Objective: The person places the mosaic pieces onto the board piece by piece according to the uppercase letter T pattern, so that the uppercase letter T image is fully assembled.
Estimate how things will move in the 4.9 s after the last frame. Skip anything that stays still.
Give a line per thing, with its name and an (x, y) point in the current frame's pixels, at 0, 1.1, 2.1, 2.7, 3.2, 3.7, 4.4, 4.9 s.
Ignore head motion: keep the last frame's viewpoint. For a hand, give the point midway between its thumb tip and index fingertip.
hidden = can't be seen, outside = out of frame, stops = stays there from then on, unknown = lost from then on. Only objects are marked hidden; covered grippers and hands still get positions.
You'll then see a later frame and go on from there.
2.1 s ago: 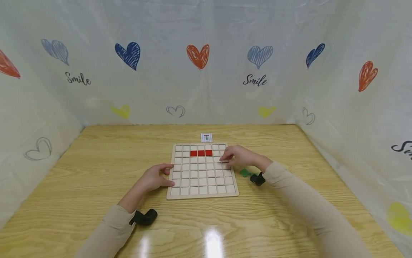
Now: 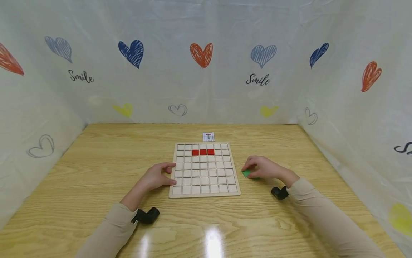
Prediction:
green square mosaic tile: (247, 173) (238, 167) (227, 164) (219, 162) (212, 159) (207, 158) (203, 158) (203, 158)
right hand: (243, 176) (235, 169) (224, 166) (216, 164) (209, 161) (203, 159) (199, 159) (198, 161)

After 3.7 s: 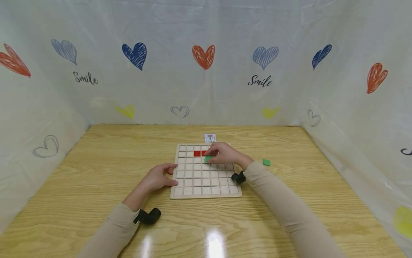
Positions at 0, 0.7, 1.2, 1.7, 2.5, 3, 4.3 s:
right hand: (204, 160) (201, 160) (200, 162) (204, 160) (214, 166) (220, 172) (240, 178)

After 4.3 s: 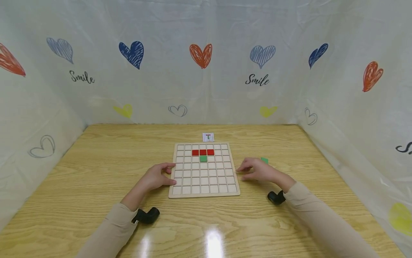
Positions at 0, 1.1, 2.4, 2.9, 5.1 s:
green square mosaic tile: hidden (256, 176) (251, 172) (245, 169) (209, 163)
right hand: (238, 177) (253, 179) (250, 175) (243, 172) (208, 165)

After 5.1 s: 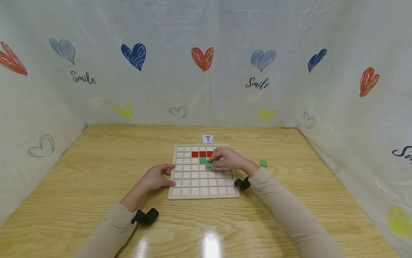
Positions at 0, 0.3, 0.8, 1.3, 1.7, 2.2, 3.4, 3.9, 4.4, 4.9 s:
right hand: (208, 166) (204, 167) (201, 168) (201, 169) (207, 169) (218, 168) (246, 165) (258, 165) (263, 166) (261, 166)

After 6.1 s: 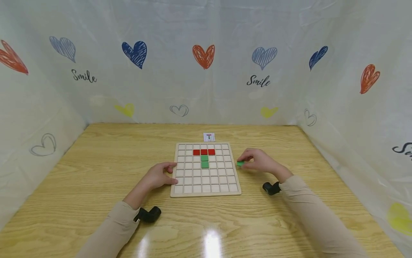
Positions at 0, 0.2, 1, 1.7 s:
green square mosaic tile: (240, 163) (235, 164) (216, 166) hidden
right hand: (238, 165) (233, 166) (214, 169) unknown

